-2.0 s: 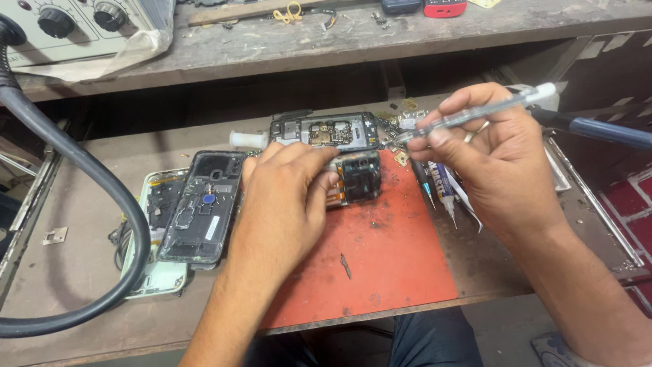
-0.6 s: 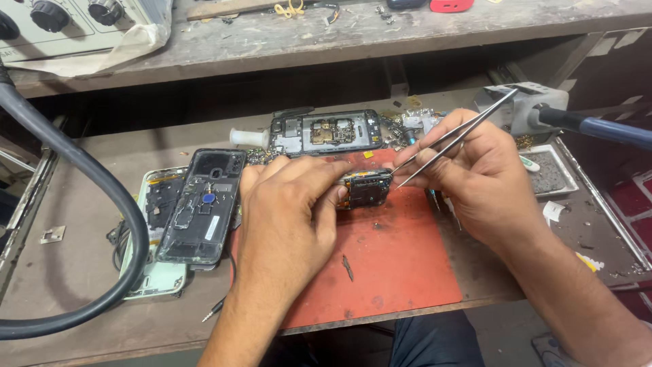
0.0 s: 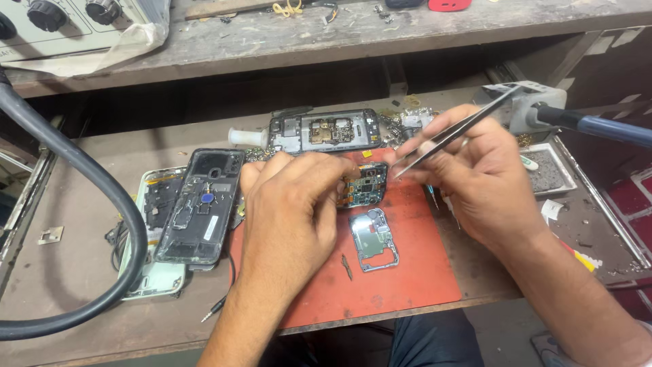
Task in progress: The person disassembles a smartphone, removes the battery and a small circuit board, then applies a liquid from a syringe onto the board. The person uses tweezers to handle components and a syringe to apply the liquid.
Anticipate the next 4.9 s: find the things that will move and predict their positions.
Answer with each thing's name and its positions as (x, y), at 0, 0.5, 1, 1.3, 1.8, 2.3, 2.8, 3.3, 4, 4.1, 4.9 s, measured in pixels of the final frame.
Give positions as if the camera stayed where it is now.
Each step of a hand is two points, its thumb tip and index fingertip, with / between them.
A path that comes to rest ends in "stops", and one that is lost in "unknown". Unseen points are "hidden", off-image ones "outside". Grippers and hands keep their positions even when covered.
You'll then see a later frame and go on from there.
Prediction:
metal tweezers: (458, 131) (497, 115) (385, 225) (396, 245) (439, 259) (480, 227) (456, 251) (432, 209) (445, 197) (444, 198) (450, 200)
opened smartphone with orange ribbon cables: (342, 188) (335, 178) (325, 180) (326, 179) (327, 182) (332, 197) (331, 205) (331, 205) (331, 205) (331, 205) (342, 199)
black and green motherboard cover plate: (373, 240) (373, 240) (373, 240) (373, 237) (385, 219) (390, 204) (377, 215) (199, 155) (201, 189) (196, 197) (196, 197)
small blue circuit board: (367, 185) (360, 174) (360, 173) (360, 173) (363, 174) (373, 178) (378, 190) (378, 190) (378, 190) (378, 190) (383, 188)
left hand: (330, 188)/(351, 174) (332, 169)/(336, 146) (340, 216)/(333, 143) (332, 213)/(336, 143) (340, 209)/(323, 130) (347, 224)/(338, 154) (364, 242)/(373, 171) (219, 173)/(177, 136) (213, 200)/(174, 197) (218, 193)/(187, 168) (342, 230)/(327, 174)
right hand: (428, 144)/(430, 130) (462, 142)/(463, 122) (382, 277)/(372, 227) (386, 274)/(379, 236) (420, 239)/(395, 232) (426, 217)/(420, 202) (404, 221)/(404, 216) (401, 195)/(402, 167) (416, 169)/(422, 149) (417, 167)/(426, 146) (418, 172)/(420, 154)

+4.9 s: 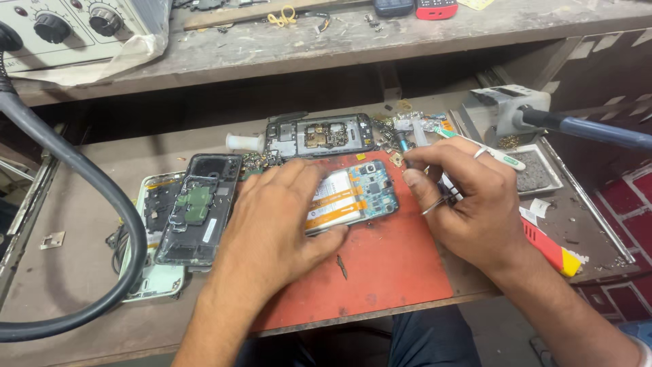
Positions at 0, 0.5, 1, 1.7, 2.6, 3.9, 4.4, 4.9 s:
metal tweezers: (442, 201) (441, 177) (444, 152) (432, 164) (430, 157) (407, 165) (407, 161) (402, 177)
opened smartphone with orange ribbon cables: (336, 200) (350, 181) (359, 185) (358, 180) (357, 184) stops
small blue circuit board: (376, 189) (382, 154) (371, 140) (358, 134) stops
left hand: (338, 232)/(323, 178) (361, 218)/(334, 154) (347, 186)/(342, 169) (352, 191)/(349, 169) (355, 192)/(351, 173) stops
right hand: (411, 174)/(412, 156) (399, 171)/(395, 132) (407, 149)/(404, 118) (398, 169)/(391, 154) (401, 170)/(396, 146) (391, 161)/(412, 65) (389, 158)/(422, 67) (378, 158)/(399, 72)

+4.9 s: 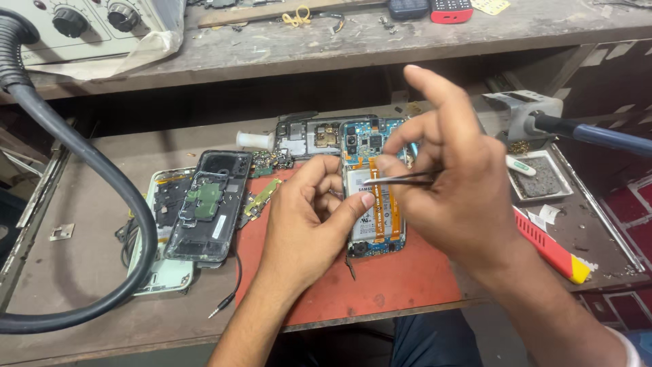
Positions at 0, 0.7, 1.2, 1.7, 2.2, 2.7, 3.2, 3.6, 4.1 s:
metal tweezers: (413, 179) (400, 179) (398, 171) (437, 155) (388, 183) (385, 184) (376, 180) (390, 182) (433, 159)
right hand: (388, 160)/(414, 75) (379, 159)/(421, 61) (382, 160)/(422, 57) (414, 145)/(441, 58) (367, 160)/(406, 57) (367, 165)/(409, 63) (369, 160)/(396, 60) (383, 168)/(387, 75) (407, 145)/(413, 92)

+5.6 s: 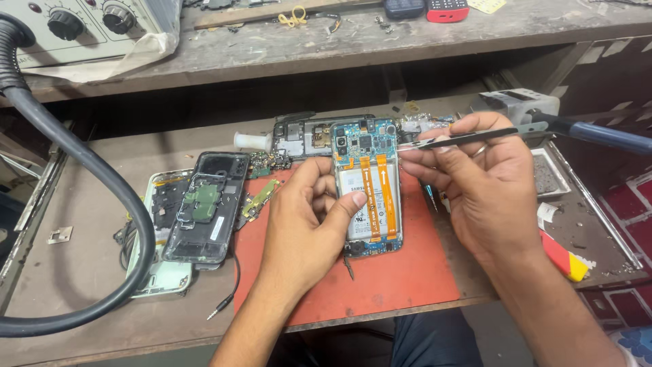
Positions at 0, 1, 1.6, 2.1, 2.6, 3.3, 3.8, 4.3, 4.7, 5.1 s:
metal tweezers: (473, 138) (458, 143) (458, 144) (470, 141) (540, 117) (435, 139) (440, 131) (447, 139) stops
left hand: (358, 195)/(353, 176) (358, 196)/(352, 176) (360, 199)/(325, 124) (360, 202)/(335, 119) (361, 204)/(325, 117) (363, 205)/(329, 118) (363, 200)/(335, 119) (341, 165)/(338, 157) (355, 168)/(339, 162) (351, 168)/(337, 159)
right hand: (443, 137)/(454, 123) (440, 147)/(451, 133) (437, 147)/(442, 136) (446, 140)/(451, 132) (458, 130)/(441, 104) (393, 131)/(401, 122) stops

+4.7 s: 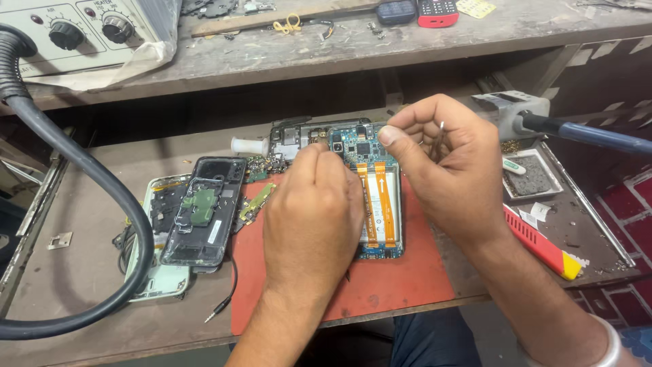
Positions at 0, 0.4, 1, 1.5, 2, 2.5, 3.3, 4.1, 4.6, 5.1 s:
metal tweezers: (439, 141) (439, 138) (438, 122) (487, 125) (481, 145) (460, 165) (396, 187) (411, 191) (429, 199) (437, 186)
opened smartphone with orange ribbon cables: (371, 194) (370, 193) (364, 192) (350, 199) (350, 207) (353, 213) stops
small blue circuit board: (360, 145) (360, 144) (369, 133) (409, 123) (389, 143) (372, 168) (357, 170) (362, 182) (374, 187) (370, 166)
left hand: (350, 171)/(335, 165) (347, 171)/(333, 162) (345, 195)/(333, 153) (332, 187)/(326, 159) (334, 198)/(325, 171) (353, 175)/(351, 148) (356, 179)/(357, 145) (353, 180)/(355, 153) (366, 178)/(370, 175) (294, 173)/(296, 165)
right hand: (385, 131)/(391, 129) (386, 129)/(393, 127) (399, 122)/(397, 116) (440, 108)/(442, 111) (421, 132)/(422, 133) (402, 160)/(405, 156) (401, 184)/(384, 180) (387, 179)/(388, 174) (382, 171)/(396, 128) (391, 172)/(386, 162)

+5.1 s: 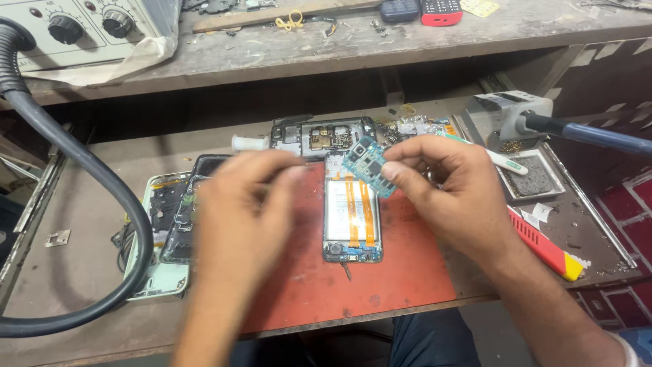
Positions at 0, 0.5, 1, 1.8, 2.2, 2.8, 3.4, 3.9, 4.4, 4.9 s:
metal tweezers: (438, 186) (436, 192) (434, 200) (438, 190) (424, 200) (423, 201) (419, 197) (408, 198) (401, 212) (400, 209)
small blue circuit board: (371, 165) (370, 164) (371, 173) (363, 160) (363, 162) (362, 163) (362, 163) (358, 161) (354, 161) (355, 165)
left hand: (295, 172)/(297, 163) (205, 193)/(214, 186) (343, 172)/(357, 165) (357, 176)/(360, 164) (356, 178)/(363, 164) (359, 176)/(363, 166) (358, 181)/(363, 172) (359, 175)/(364, 171) (355, 177)/(362, 168) (358, 181)/(365, 172)
right hand: (392, 171)/(387, 161) (389, 167)/(386, 156) (401, 167)/(396, 168) (392, 174)/(388, 160) (384, 179)/(390, 172) (387, 175)/(390, 168) (386, 178)/(393, 173) (375, 182)/(379, 173) (379, 193)/(370, 174) (390, 194)/(375, 177)

